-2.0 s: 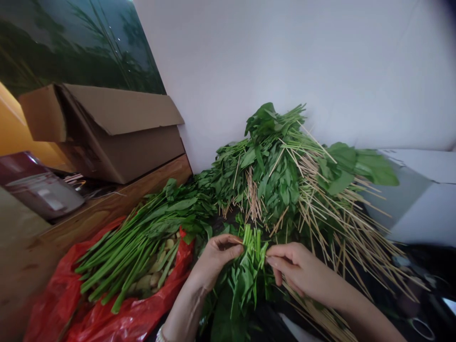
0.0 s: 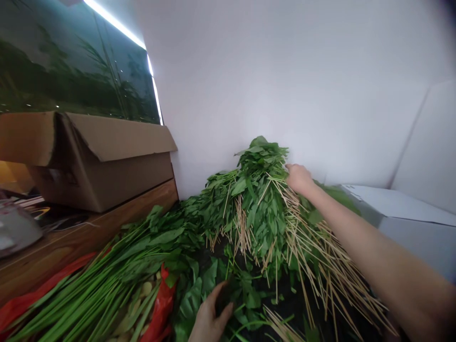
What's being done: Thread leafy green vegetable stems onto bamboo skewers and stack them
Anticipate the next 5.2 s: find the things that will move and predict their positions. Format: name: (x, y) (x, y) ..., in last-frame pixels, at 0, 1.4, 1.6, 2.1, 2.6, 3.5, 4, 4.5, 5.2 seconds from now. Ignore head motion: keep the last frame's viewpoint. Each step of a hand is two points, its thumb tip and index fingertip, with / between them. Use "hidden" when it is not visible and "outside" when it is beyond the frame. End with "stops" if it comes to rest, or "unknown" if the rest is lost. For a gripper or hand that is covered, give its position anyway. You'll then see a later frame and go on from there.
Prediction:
thin bamboo skewer: hidden hidden hidden hidden outside (260, 305) (260, 306) (260, 312) (260, 319)
curved green stem with broad leaf: hidden (244, 321) (241, 313) (242, 300) (240, 301) (233, 297) (234, 297) (236, 301) (241, 310)
left hand: (231, 304)/(230, 283) (252, 329)/(254, 325) (248, 310)/(253, 309) (243, 298)/(245, 296) (244, 303)/(241, 303) (235, 294)/(237, 291) (237, 294)/(238, 293) (240, 299)/(240, 301) (243, 310)/(243, 314)
right hand: (282, 172)/(285, 166) outside outside outside outside (273, 312)/(259, 312) (273, 313)/(259, 312) (273, 317)/(258, 318) (268, 324)/(259, 338)

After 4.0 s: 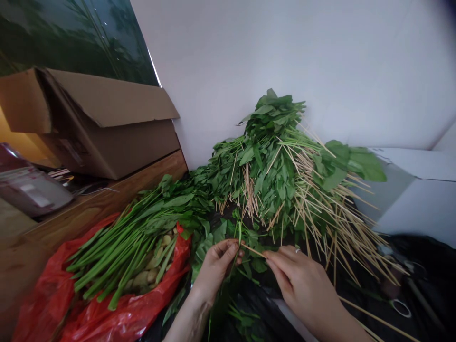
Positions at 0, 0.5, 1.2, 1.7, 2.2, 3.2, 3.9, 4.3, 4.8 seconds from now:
thin bamboo skewer: (262, 255) (262, 259) (262, 264) (272, 267) (269, 265) (266, 262) (270, 268) (266, 269) (273, 261)
curved green stem with broad leaf: (239, 247) (240, 250) (245, 257) (264, 285) (259, 283) (257, 278) (262, 290) (258, 289) (266, 282)
thin green stem with leaf: hidden hidden hidden (231, 248) (238, 242) (238, 262) (208, 265) (219, 264) (220, 258)
left hand: (241, 245)/(243, 245) (244, 249)/(244, 251) (247, 257)/(247, 260) (238, 252)/(241, 250) (237, 245)/(241, 242) (245, 248)/(247, 249) (214, 242)/(218, 241) (227, 254)/(232, 255) (235, 273)/(241, 274)
right hand: (274, 261)/(261, 259) (273, 263)/(260, 263) (269, 268)/(260, 277) (275, 267)/(273, 278) (272, 266)/(267, 273) (269, 263)/(261, 269) (273, 268)/(271, 279) (270, 271)/(266, 281) (276, 262)/(274, 273)

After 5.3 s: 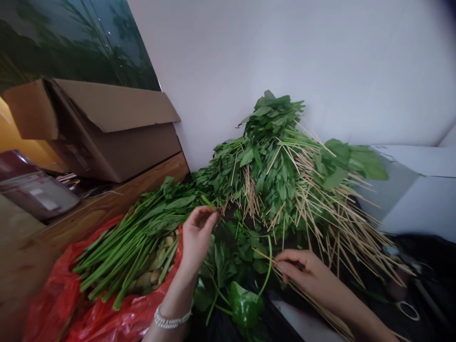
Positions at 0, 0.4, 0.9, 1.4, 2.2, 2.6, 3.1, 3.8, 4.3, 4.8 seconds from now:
thin bamboo skewer: (274, 261) (273, 256) (270, 258) (269, 257) (266, 263) (262, 266) (280, 243) (284, 241) (267, 256) (265, 257)
curved green stem with broad leaf: (266, 281) (262, 277) (260, 277) (260, 276) (258, 279) (254, 280) (266, 263) (268, 247) (258, 276) (258, 276)
leafy green stem: (219, 223) (239, 246) (243, 252) (243, 252) (244, 259) (250, 266) (265, 246) (270, 236) (253, 261) (253, 263)
leafy green stem: hidden hidden hidden hidden hidden hidden (216, 257) (214, 229) (236, 242) (242, 246)
left hand: (218, 216)/(215, 213) (242, 239)/(239, 235) (250, 247)/(247, 243) (250, 247)/(247, 244) (251, 254)/(247, 252) (257, 264)/(254, 262) (225, 264)/(227, 264) (213, 232)/(216, 229) (241, 240)/(241, 235) (248, 248)/(246, 243)
right hand: (275, 262)/(273, 272) (276, 259)/(269, 263) (274, 262)/(266, 264) (275, 261)/(266, 265) (271, 266)/(262, 271) (268, 270)/(259, 276) (286, 249)/(279, 250) (291, 247)/(283, 246) (275, 262)/(266, 266) (274, 263)/(264, 267)

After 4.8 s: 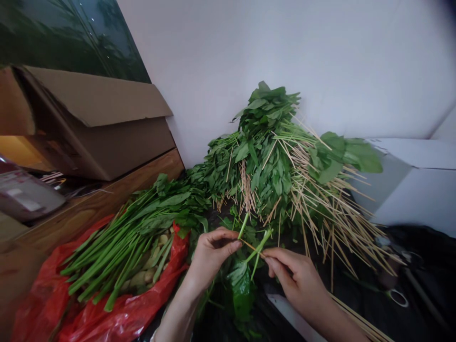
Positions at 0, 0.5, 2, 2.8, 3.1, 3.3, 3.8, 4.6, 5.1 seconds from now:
thin bamboo skewer: (261, 253) (260, 255) (259, 258) (278, 240) (278, 241) (277, 240) (271, 245) (260, 257) (258, 262)
curved green stem with broad leaf: (253, 273) (252, 273) (244, 272) (263, 261) (264, 253) (264, 254) (259, 270) (256, 279) (254, 282)
leafy green stem: (248, 259) (247, 262) (242, 261) (263, 243) (264, 238) (263, 238) (257, 251) (250, 265) (248, 269)
leafy green stem: (237, 243) (237, 245) (239, 252) (259, 240) (262, 234) (260, 235) (253, 247) (247, 260) (244, 265)
leafy green stem: hidden hidden hidden hidden (206, 300) (210, 292) (188, 219) (230, 243) (233, 250)
left hand: (243, 245)/(241, 240) (241, 244)/(242, 240) (250, 255)/(250, 256) (211, 262)/(212, 263) (208, 297)/(221, 303) (210, 286)/(219, 289) (191, 215)/(188, 204) (233, 238)/(233, 237) (238, 248)/(237, 248)
right hand: (269, 259)/(260, 263) (267, 260)/(258, 265) (264, 263)/(256, 271) (280, 247)/(275, 252) (281, 247)/(276, 248) (281, 246)/(275, 248) (276, 252)/(273, 267) (266, 260)/(267, 278) (263, 266)/(267, 285)

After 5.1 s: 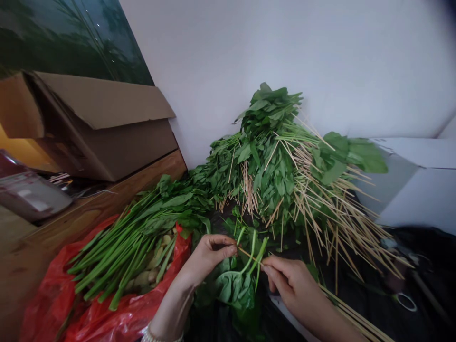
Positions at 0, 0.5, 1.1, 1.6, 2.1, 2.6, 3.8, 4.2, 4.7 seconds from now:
thin bamboo skewer: (261, 263) (259, 265) (287, 235) (287, 235) (269, 260) (264, 263) (263, 262) (262, 263) (260, 267)
curved green stem with broad leaf: (256, 283) (254, 284) (271, 245) (270, 244) (262, 284) (259, 285) (258, 285) (257, 285) (255, 289)
leafy green stem: (251, 270) (249, 271) (273, 230) (273, 232) (258, 266) (253, 271) (252, 270) (252, 270) (250, 275)
leafy green stem: (247, 266) (245, 267) (271, 225) (270, 227) (253, 263) (249, 265) (248, 266) (247, 266) (245, 271)
leafy green stem: (235, 251) (241, 259) (266, 223) (265, 224) (248, 258) (244, 261) (244, 261) (243, 261) (242, 266)
leafy green stem: hidden hidden (229, 304) (211, 242) (214, 226) (231, 241) (232, 242) (233, 244) (234, 254)
left hand: (241, 249)/(240, 248) (246, 256)/(244, 258) (223, 290)/(223, 289) (209, 248)/(211, 247) (217, 229)/(217, 224) (235, 244)/(231, 239) (235, 243)/(233, 242) (235, 244)/(235, 241) (240, 251)/(237, 251)
right hand: (266, 267)/(270, 287) (263, 267)/(268, 289) (292, 243)/(285, 240) (290, 245)/(283, 243) (273, 263)/(273, 280) (268, 266)/(266, 284) (267, 264)/(266, 283) (265, 264)/(266, 284) (263, 269)/(264, 288)

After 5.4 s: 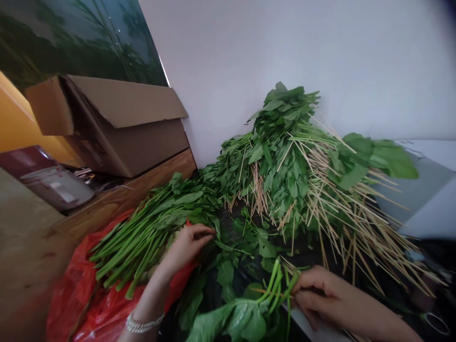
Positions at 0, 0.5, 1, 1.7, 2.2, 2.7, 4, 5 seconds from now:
thin bamboo skewer: (285, 295) (282, 294) (281, 293) (281, 292) (300, 281) (294, 302) (291, 312) (291, 309)
curved green stem with broad leaf: (288, 319) (284, 316) (283, 316) (283, 316) (297, 312) (298, 324) stops
leafy green stem: (277, 306) (275, 302) (274, 301) (274, 301) (289, 287) hidden hidden hidden
leafy green stem: (271, 301) (269, 300) (268, 297) (267, 299) (282, 282) hidden hidden hidden
leafy green stem: (265, 295) (262, 293) (261, 293) (260, 292) (275, 279) hidden hidden hidden
small leafy green sprig: hidden hidden (227, 223) (213, 233) (213, 228) (217, 228) (221, 219) (233, 209)
left hand: (212, 236)/(216, 234) (223, 233)/(226, 232) (222, 225)/(228, 217) (210, 229)/(213, 220) unknown
right hand: (292, 296)/(296, 314) (288, 297)/(290, 312) (287, 297)/(288, 312) (289, 296)/(293, 313) (301, 284)/(305, 299) (300, 309)/(309, 326) (296, 315)/(300, 332) (297, 316)/(299, 330)

